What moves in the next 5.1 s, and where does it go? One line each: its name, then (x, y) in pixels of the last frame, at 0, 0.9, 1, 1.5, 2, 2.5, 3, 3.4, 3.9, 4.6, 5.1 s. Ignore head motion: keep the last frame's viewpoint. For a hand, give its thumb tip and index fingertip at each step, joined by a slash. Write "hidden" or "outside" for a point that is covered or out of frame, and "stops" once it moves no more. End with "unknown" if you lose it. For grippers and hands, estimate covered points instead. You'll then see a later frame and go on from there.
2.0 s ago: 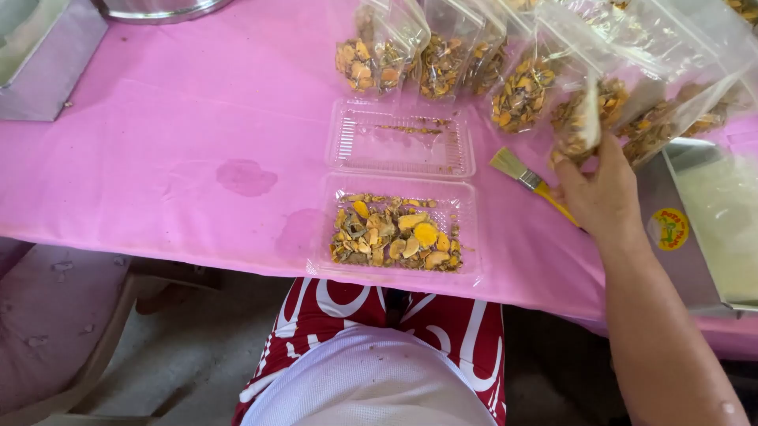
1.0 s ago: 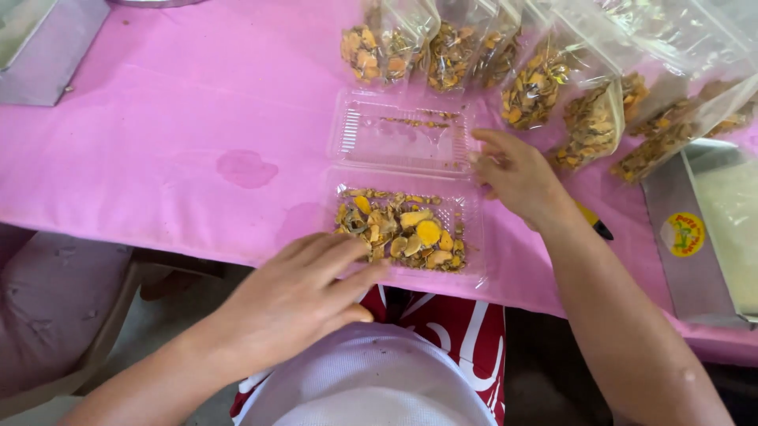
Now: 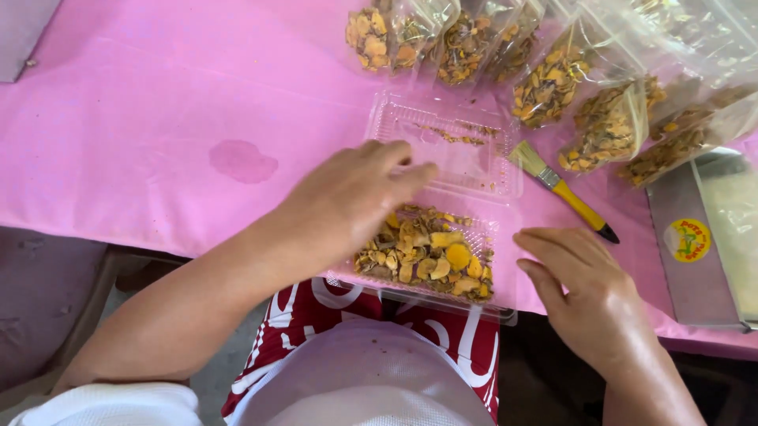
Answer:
yellow-handled paintbrush: (564, 192) (564, 192) (564, 192) (570, 212) (642, 258) (587, 264) (601, 250) (597, 268) (624, 293) (542, 276) (557, 270)
round bright orange turmeric slice: (458, 256) (445, 216) (432, 212) (407, 189) (429, 189) (436, 206) hidden hidden hidden hidden hidden
pale yellow turmeric slice: hidden hidden hidden hidden hidden hidden hidden (409, 164) (385, 145) stops
left hand: (394, 197)/(428, 180) (437, 222)/(446, 221) (429, 216)/(439, 213) (411, 193)/(405, 194) (423, 183)/(424, 182) (428, 197)/(432, 199) (445, 241)/(440, 244) (395, 160)/(411, 166) (435, 215)/(414, 226) (440, 215)/(457, 200) (441, 217)/(469, 174)
right hand: (519, 262)/(516, 239) (462, 228)/(464, 199) (499, 209)/(499, 184) (582, 239)/(560, 211) (635, 285)/(637, 259) (573, 266)/(562, 237) (577, 246)/(560, 229) (579, 262)/(563, 241) (613, 287)/(598, 267) (531, 278)/(523, 258) (550, 274)/(533, 255)

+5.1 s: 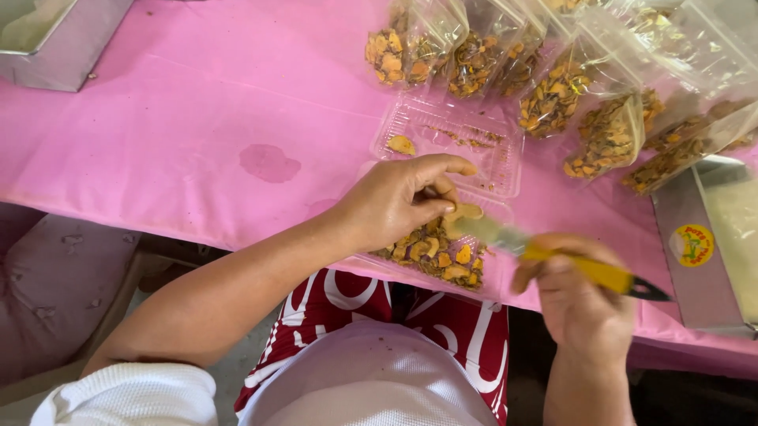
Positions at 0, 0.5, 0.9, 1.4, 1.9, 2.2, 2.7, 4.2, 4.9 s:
yellow-handled paintbrush: (557, 256) (573, 282) (577, 291) (558, 270) (575, 272) (563, 279) (548, 286) (581, 286) (583, 292)
narrow yellow turmeric slice: (457, 212) (430, 162) (411, 129) stops
round pale turmeric slice: hidden (452, 228) (456, 221) (462, 212) (429, 173) (413, 154) (409, 154) hidden hidden
thin brownish turmeric slice: hidden hidden hidden hidden hidden hidden hidden (448, 157) (408, 148)
left hand: (450, 211)/(476, 172) (428, 150)/(416, 166) (414, 232)/(425, 238) (458, 210)/(462, 213) (440, 138)/(435, 156) (417, 148)/(413, 151) (419, 218)/(408, 231) (439, 150)/(439, 170) (420, 234)/(419, 244)
right hand: (552, 264)/(536, 246) (562, 282)/(552, 264) (566, 289)/(556, 269) (545, 269)/(540, 251) (565, 265)/(563, 248) (548, 274)/(544, 258) (532, 281)/(532, 262) (573, 290)/(556, 268) (578, 293)/(564, 273)

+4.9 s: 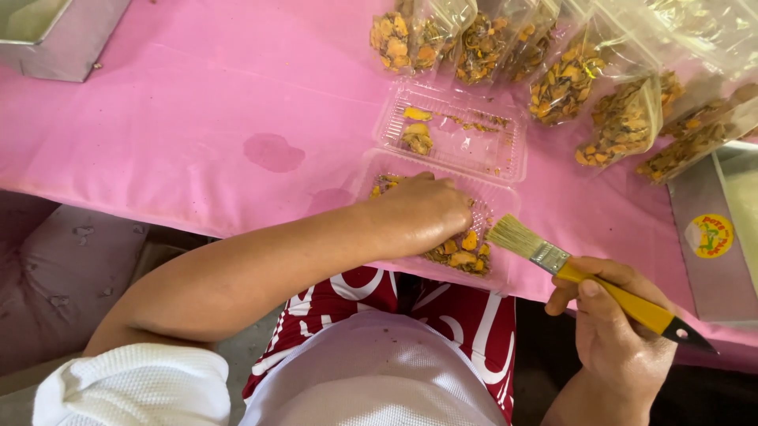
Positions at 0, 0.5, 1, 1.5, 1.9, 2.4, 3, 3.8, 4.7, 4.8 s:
yellow-handled paintbrush: (595, 284) (590, 280) (565, 267) (585, 281) (584, 285) (544, 273) (587, 275) (557, 268) (596, 273) (595, 276)
small dried turmeric slice: hidden (477, 212) (473, 194) hidden hidden hidden hidden hidden hidden hidden
long orange turmeric slice: hidden hidden hidden hidden hidden hidden (453, 214) (472, 205) (438, 162) (435, 158)
left hand: (427, 224)/(426, 233) (470, 220)/(476, 223) (467, 202)/(472, 198) (397, 123)/(401, 138) (401, 165)/(394, 188) (394, 214)/(399, 231) (451, 207)/(459, 211) (465, 204)/(474, 203) (429, 144)/(417, 153) (415, 142)/(397, 156)
right hand: (590, 285)/(576, 264) (583, 286)/(574, 261) (557, 274)/(547, 251) (581, 284)/(567, 261) (578, 283)/(565, 263) (530, 268)/(528, 250) (571, 270)/(570, 253) (542, 267)/(537, 250) (584, 272)/(573, 254) (584, 275)/(573, 257)

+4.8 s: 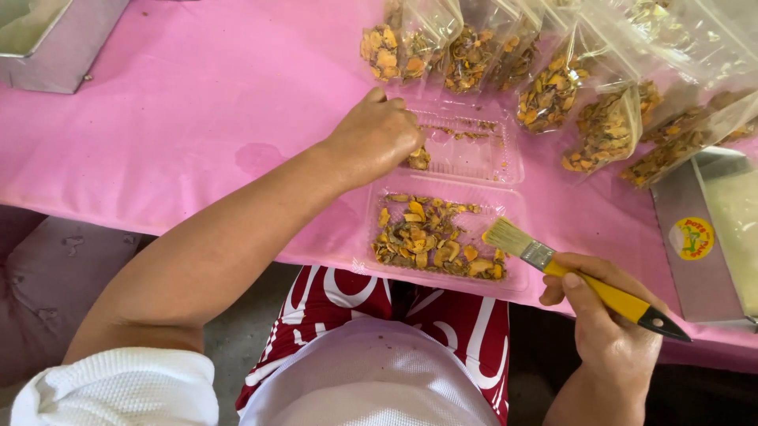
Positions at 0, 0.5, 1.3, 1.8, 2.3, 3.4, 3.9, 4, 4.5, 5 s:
yellow-handled paintbrush: (580, 278) (578, 285) (567, 292) (566, 294) (563, 293) (544, 283) (571, 293) (564, 302) (586, 294) (592, 294)
long orange turmeric slice: (423, 164) (409, 145) (409, 145) (409, 145) (409, 145) (409, 145) (409, 145) (409, 145) hidden hidden
rough orange turmeric slice: hidden hidden hidden hidden hidden (464, 205) (463, 203) (465, 207) (425, 130) hidden
left hand: (404, 149)/(386, 163) (390, 222)/(390, 242) (401, 218)/(404, 232) (390, 221)/(398, 236) (404, 216)/(418, 229) (456, 215)/(465, 208) (457, 212)/(465, 204) (459, 216)/(472, 207) (412, 135)/(432, 142) (365, 138)/(383, 157)
right hand: (570, 276)/(559, 259) (569, 282)/(560, 264) (552, 287)/(545, 269) (550, 289)/(543, 271) (548, 290)/(541, 272) (532, 285)/(525, 264) (553, 286)/(554, 268) (550, 293)/(546, 275) (573, 286)/(568, 269) (580, 285)/(575, 270)

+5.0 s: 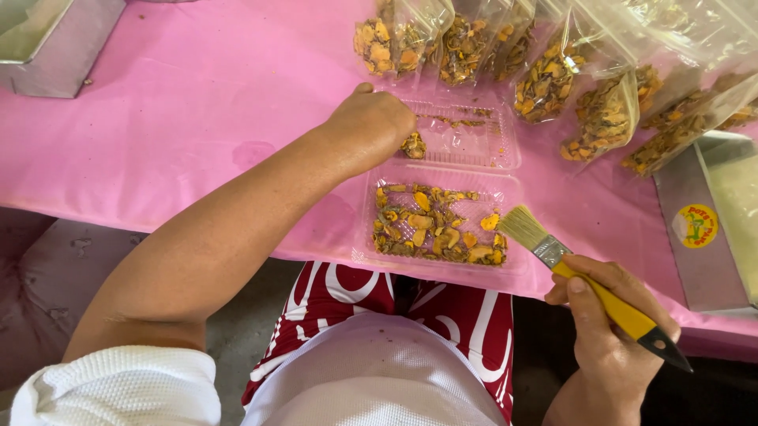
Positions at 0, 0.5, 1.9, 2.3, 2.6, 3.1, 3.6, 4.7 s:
yellow-handled paintbrush: (589, 284) (603, 289) (601, 272) (597, 279) (593, 279) (544, 298) (539, 300) (590, 294)
small bright orange turmeric slice: (489, 221) (489, 221) (450, 159) hidden hidden hidden hidden hidden
small dried turmeric slice: hidden hidden hidden hidden hidden (459, 209) (465, 185) (380, 125)
left hand: (361, 133)/(379, 152) (465, 203)/(449, 220) (439, 156)/(432, 185) (401, 146)/(396, 160) (400, 221)/(401, 236) (454, 214)/(456, 214) (459, 188)/(457, 187) (476, 223)/(469, 227)
right hand: (577, 275)/(572, 259) (591, 278)/(589, 263) (591, 266)/(590, 248) (588, 272)/(584, 253) (584, 273)/(580, 255) (537, 293)/(529, 269) (531, 300)/(520, 283) (585, 289)/(581, 270)

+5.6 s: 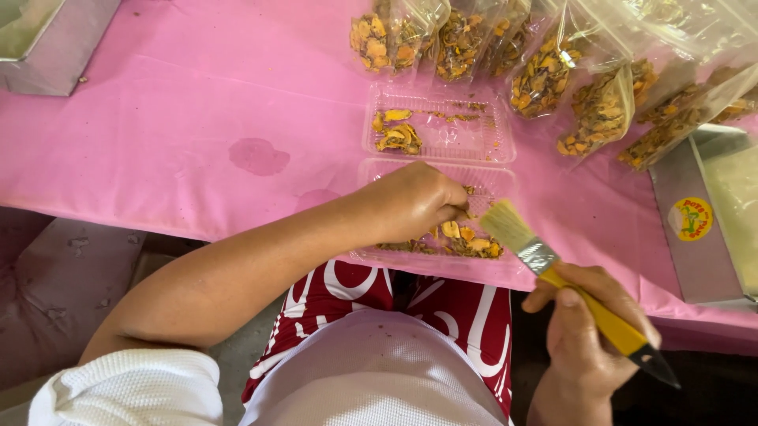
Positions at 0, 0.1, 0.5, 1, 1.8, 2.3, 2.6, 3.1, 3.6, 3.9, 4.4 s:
yellow-handled paintbrush: (573, 289) (547, 286) (560, 277) (582, 275) (572, 281) (569, 288) (534, 281) (584, 270) (591, 276) (591, 276) (571, 285)
left hand: (460, 220)/(450, 230) (461, 218)/(459, 229) (469, 214)/(471, 214) (432, 132)/(420, 152) (398, 200)/(405, 216) (439, 201)/(471, 188) (454, 208)/(479, 186) (407, 119)/(399, 137) (418, 205)/(415, 223) (416, 233)/(431, 226) (455, 205)/(465, 222)
right hand: (564, 289)/(560, 268) (540, 281)/(535, 266) (554, 272)/(548, 257) (571, 267)/(567, 250) (565, 274)/(560, 256) (556, 285)/(552, 267) (527, 282)/(520, 261) (581, 266)/(578, 247) (590, 272)/(584, 255) (587, 273)/(585, 256) (561, 282)/(559, 264)

